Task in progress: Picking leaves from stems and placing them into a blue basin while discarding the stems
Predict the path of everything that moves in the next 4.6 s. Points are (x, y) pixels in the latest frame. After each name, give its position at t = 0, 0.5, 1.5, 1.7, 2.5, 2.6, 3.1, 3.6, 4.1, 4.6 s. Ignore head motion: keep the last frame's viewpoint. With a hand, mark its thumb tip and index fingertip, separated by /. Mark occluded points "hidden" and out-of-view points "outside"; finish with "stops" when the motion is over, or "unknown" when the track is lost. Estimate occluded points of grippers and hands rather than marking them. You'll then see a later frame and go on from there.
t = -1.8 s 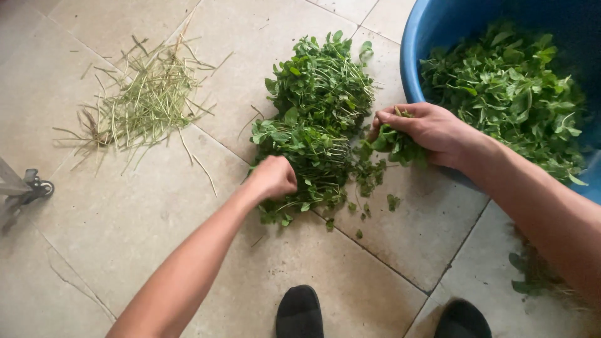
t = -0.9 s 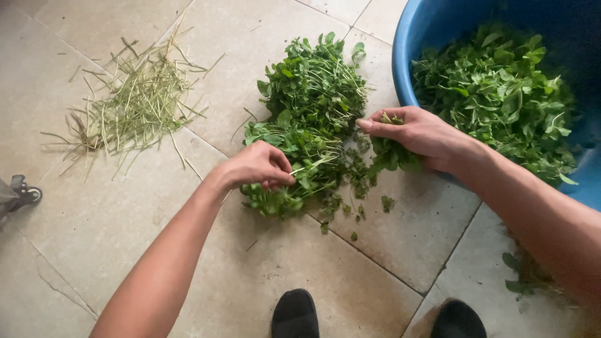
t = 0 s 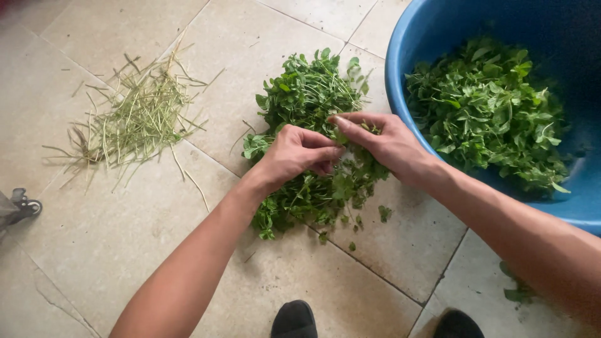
large handful of plucked green leaves: (370, 158) (367, 155) (371, 150) (360, 152) (379, 159) (376, 162) (371, 162) (375, 155) (355, 155) (363, 161)
green herb sprig: (340, 161) (335, 161) (318, 137) (322, 126) hidden hidden hidden hidden hidden hidden
green herb sprig: hidden hidden hidden hidden hidden (306, 199) (336, 169) (324, 158) (322, 149) (330, 140)
left hand: (338, 154)/(338, 147) (345, 131)/(343, 131) (301, 100)/(301, 107) (308, 99)/(310, 106) (293, 177)/(291, 175) (304, 198)/(300, 192) (328, 165)/(331, 154) (315, 145)/(318, 144) (324, 130)/(314, 128) (329, 120)/(323, 117)
right hand: (331, 127)/(330, 121) (341, 155)/(342, 160) (343, 133)/(344, 147) (337, 151)/(336, 147) (367, 131)/(362, 133) (363, 134)/(358, 139) (344, 141)/(338, 134) (349, 147)/(353, 156) (333, 154)/(329, 143) (340, 147)/(337, 145)

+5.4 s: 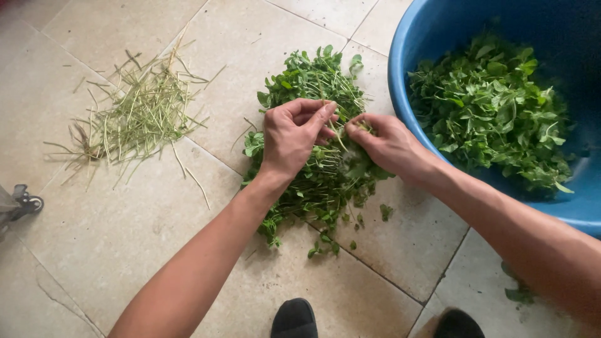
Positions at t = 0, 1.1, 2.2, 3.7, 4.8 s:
large handful of plucked green leaves: (370, 158) (389, 162) (393, 164) (382, 163) (387, 140)
green herb sprig: hidden hidden (335, 190) (348, 140) (335, 134)
left hand: (332, 105)/(330, 103) (234, 117)/(234, 108) (337, 190)/(336, 187) (347, 122)/(344, 115) (332, 99)/(324, 98)
right hand: (350, 128)/(342, 134) (374, 129)/(366, 133) (370, 138)/(367, 142) (346, 139)/(341, 138) (357, 108)/(357, 121)

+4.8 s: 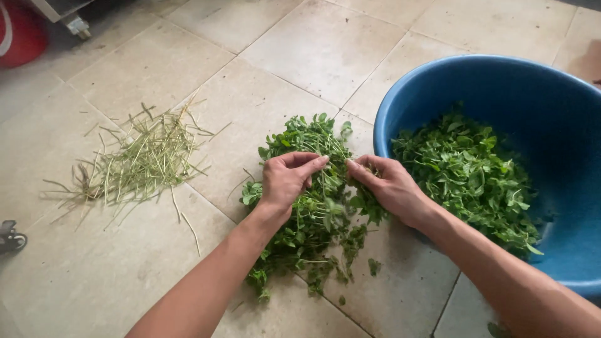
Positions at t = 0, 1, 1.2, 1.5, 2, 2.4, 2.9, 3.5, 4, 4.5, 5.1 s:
large handful of plucked green leaves: (370, 195) (359, 203) (367, 208) (371, 212) (376, 219) (363, 214) (353, 229) (385, 199) (359, 205) (369, 216) (371, 197)
green herb sprig: (326, 188) (329, 172) (319, 167) hidden hidden hidden hidden hidden hidden hidden hidden
green herb sprig: hidden hidden hidden hidden (310, 195) (335, 197) (332, 206) (350, 185) (338, 193) (309, 169) (319, 164)
left hand: (324, 159)/(318, 158) (325, 156)/(317, 158) (311, 151)/(304, 151) (245, 147)/(240, 148) (312, 185)/(310, 181) (334, 183)/(329, 178) (326, 188)/(328, 184) (345, 161)/(337, 156) (333, 166)/(327, 160) (288, 142)/(283, 143) (300, 143)/(292, 145)
right hand: (345, 168)/(345, 178) (340, 183)/(339, 183) (347, 183)/(343, 190) (358, 183)/(353, 189) (350, 190)/(351, 201) (338, 196)/(337, 194) (337, 197)/(333, 203) (351, 178)/(355, 164) (339, 179)/(338, 178) (341, 201)/(338, 197) (348, 171)/(346, 167)

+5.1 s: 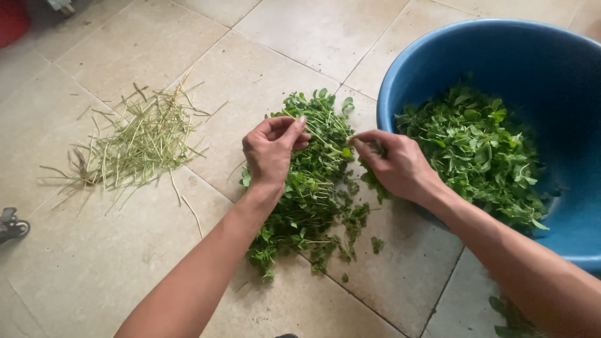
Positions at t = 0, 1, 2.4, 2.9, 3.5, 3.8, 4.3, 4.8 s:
large handful of plucked green leaves: (377, 174) (384, 188) (359, 195) (364, 186) (369, 184) (365, 198) (382, 187) (462, 149)
green herb sprig: hidden hidden (335, 186) (329, 176) (328, 175) (317, 154) (289, 122) (89, 103)
left hand: (303, 119)/(294, 121) (202, 109)/(171, 113) (328, 162)/(325, 154) (322, 157)/(317, 150) (319, 146)/(312, 142) (309, 136)/(300, 138) (294, 120)/(287, 120) (99, 92)/(75, 107)
right hand: (353, 148)/(351, 143) (370, 159)/(367, 164) (335, 178)/(332, 177) (341, 160)/(339, 162) (349, 156)/(347, 165) (333, 179)/(331, 176) (359, 164)/(358, 173) (427, 130)/(422, 118)

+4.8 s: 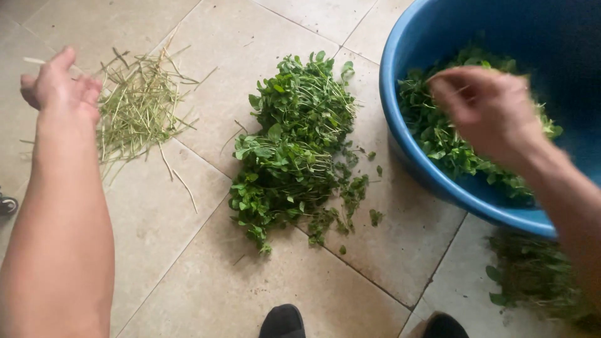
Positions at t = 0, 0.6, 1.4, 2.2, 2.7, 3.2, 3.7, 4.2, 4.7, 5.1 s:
green herb sprig: hidden hidden hidden (327, 175) (335, 166) (347, 173) (346, 171) (316, 162) (340, 144) (351, 146)
small handful of plucked green leaves: hidden hidden hidden hidden hidden hidden (383, 139) (386, 142) (370, 138) (369, 135)
small wilted leaf scrap: (376, 217) (356, 200) (402, 216) hidden hidden hidden hidden hidden hidden hidden
left hand: (66, 53)/(41, 71) (302, 156)/(299, 150) (296, 219)/(297, 220) (308, 179)/(317, 174) (323, 169)/(340, 154) (349, 152)/(349, 144) (340, 152)/(348, 147) (319, 133)/(321, 136) (326, 112)/(320, 112) (333, 115)/(327, 108)
right hand: (440, 91)/(435, 78) (350, 203)/(349, 192) (397, 223)/(394, 212) (340, 186)/(343, 183) (361, 175)/(365, 180) (371, 128)/(359, 117) (353, 142)/(353, 145) (369, 133)/(371, 149) (340, 139)/(334, 148) (343, 136)/(343, 145)

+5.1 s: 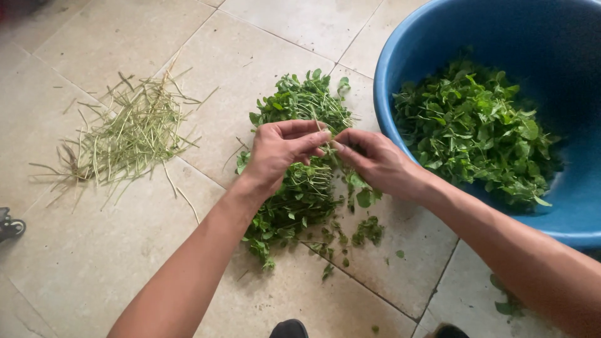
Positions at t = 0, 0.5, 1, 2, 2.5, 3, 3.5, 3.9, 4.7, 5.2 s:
green herb sprig: (343, 161) (336, 159) (307, 135) (321, 130) (308, 141) hidden hidden hidden hidden hidden
green herb sprig: hidden hidden hidden hidden hidden hidden (296, 166) (327, 159) (326, 162) (316, 153)
small handful of plucked green leaves: (359, 151) (357, 148) (372, 147) (358, 147) (359, 150) (374, 167) (379, 167) (367, 147) (372, 146) (356, 166)
left hand: (324, 133)/(319, 126) (323, 131)/(315, 127) (288, 114)/(282, 115) (315, 119)/(306, 120) (323, 135)/(314, 135) (241, 134)/(240, 129) (288, 168)/(287, 165) (319, 162)/(323, 155) (315, 164)/(320, 163) (302, 127)/(295, 128)
right hand: (334, 153)/(334, 161) (331, 151)/(331, 150) (353, 143)/(346, 148) (335, 144)/(331, 141) (337, 149)/(337, 155) (366, 138)/(363, 147) (355, 146)/(356, 155) (336, 131)/(331, 127) (349, 150)/(349, 159) (331, 165)/(322, 174)

